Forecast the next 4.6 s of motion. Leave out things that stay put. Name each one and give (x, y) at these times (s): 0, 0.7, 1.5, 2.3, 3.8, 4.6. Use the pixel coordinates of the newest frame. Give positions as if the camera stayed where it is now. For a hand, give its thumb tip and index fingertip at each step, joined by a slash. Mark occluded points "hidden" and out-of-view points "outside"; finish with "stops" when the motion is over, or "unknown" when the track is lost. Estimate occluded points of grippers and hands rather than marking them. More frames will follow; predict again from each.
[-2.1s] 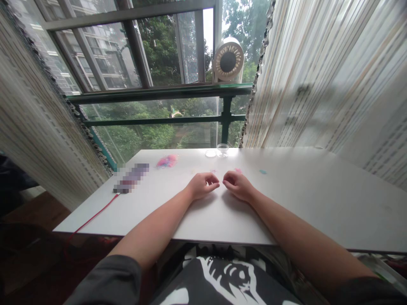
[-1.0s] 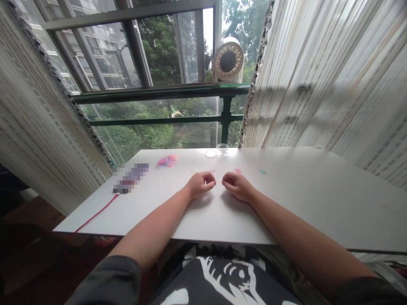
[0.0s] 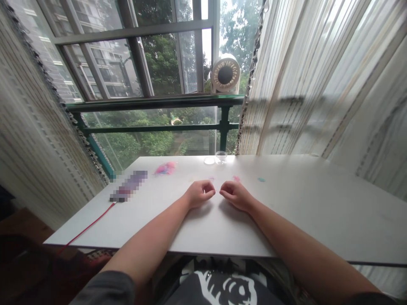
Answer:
small pink rubber band: (218, 191) (226, 188) (239, 183) hidden hidden hidden
small purple rubber band: hidden hidden hidden hidden (162, 176) (216, 185)
left hand: (214, 193)/(214, 193) (214, 192)/(214, 193) (214, 192)/(213, 193) (213, 193)/(212, 194) (176, 179)/(169, 176) (211, 187)/(218, 185)
right hand: (221, 193)/(223, 195) (227, 189)/(228, 190) (241, 183)/(243, 185) (222, 194)/(226, 199) (223, 193)/(225, 197) (223, 195)/(222, 192)

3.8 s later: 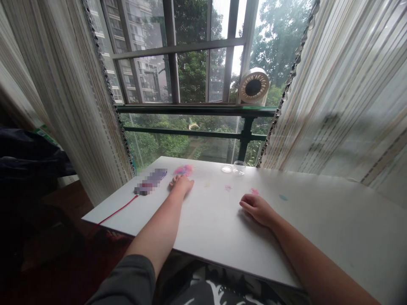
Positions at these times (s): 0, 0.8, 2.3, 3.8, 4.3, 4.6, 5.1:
small purple rubber band: (181, 176) (235, 194) (239, 203) (237, 203) (236, 199) (233, 196) (227, 189)
left hand: (194, 181)/(187, 177) (230, 195)/(236, 194) (239, 204)/(238, 204) (236, 204)/(236, 204) (234, 199)/(234, 201) (231, 196)/(231, 198) (226, 190)/(226, 190)

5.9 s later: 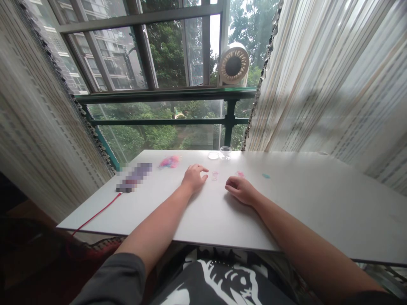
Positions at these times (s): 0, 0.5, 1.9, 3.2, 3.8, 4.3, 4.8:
small pink rubber band: hidden hidden (182, 161) (219, 184) stops
left hand: (206, 175)/(207, 172) (182, 176)/(178, 172) (183, 161)/(182, 159) (219, 187)/(218, 181) (219, 185)/(219, 184) stops
right hand: (227, 188)/(227, 189) (216, 190)/(212, 187) (223, 190)/(222, 193) (224, 186)/(224, 186) stops

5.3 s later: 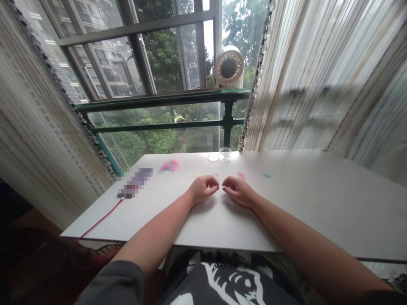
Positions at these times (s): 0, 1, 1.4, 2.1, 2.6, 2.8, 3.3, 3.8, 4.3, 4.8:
small pink rubber band: (221, 186) (221, 188) (221, 188) (244, 181) (244, 180) (243, 179) hidden hidden hidden hidden
right hand: (225, 189)/(224, 188) (226, 189)/(224, 190) (225, 190)/(224, 190) (246, 182)/(246, 183) (246, 180)/(247, 181) (248, 177)/(248, 179) (244, 180)/(245, 182) (243, 179)/(244, 181) (228, 186)/(227, 188) (226, 189)/(225, 190)

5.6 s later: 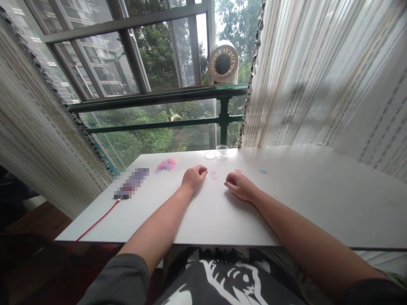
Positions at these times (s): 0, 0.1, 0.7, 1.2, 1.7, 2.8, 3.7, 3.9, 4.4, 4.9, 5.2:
small yellow rubber band: hidden hidden hidden hidden hidden (222, 188) (224, 187) (224, 186) (222, 183) (210, 179) (214, 180)
left hand: (207, 173)/(207, 171) (198, 170)/(198, 168) (181, 176)/(178, 171) (175, 175)/(175, 171) unknown
right hand: (227, 184)/(228, 186) (227, 186)/(227, 187) (226, 188)/(227, 189) (226, 188)/(227, 190) (226, 189)/(227, 190) (225, 192)/(226, 192) (228, 190)/(228, 190) (228, 190)/(228, 190) (227, 188)/(228, 189) (229, 185)/(230, 186) (230, 184)/(231, 185)

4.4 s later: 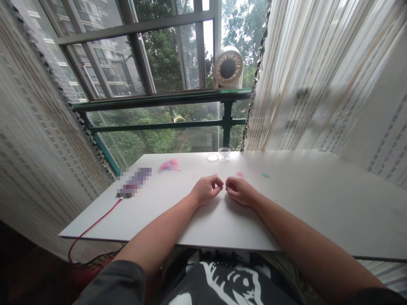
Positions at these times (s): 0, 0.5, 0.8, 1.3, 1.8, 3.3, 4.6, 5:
small yellow rubber band: (224, 186) (212, 180) (216, 182) (206, 177) (194, 174) stops
left hand: (221, 188)/(223, 187) (211, 180)/(211, 179) (215, 184)/(215, 183) (206, 178)/(204, 176) (194, 175)/(192, 174) (195, 178)/(195, 179) (196, 176)/(197, 174) (193, 178)/(196, 173)

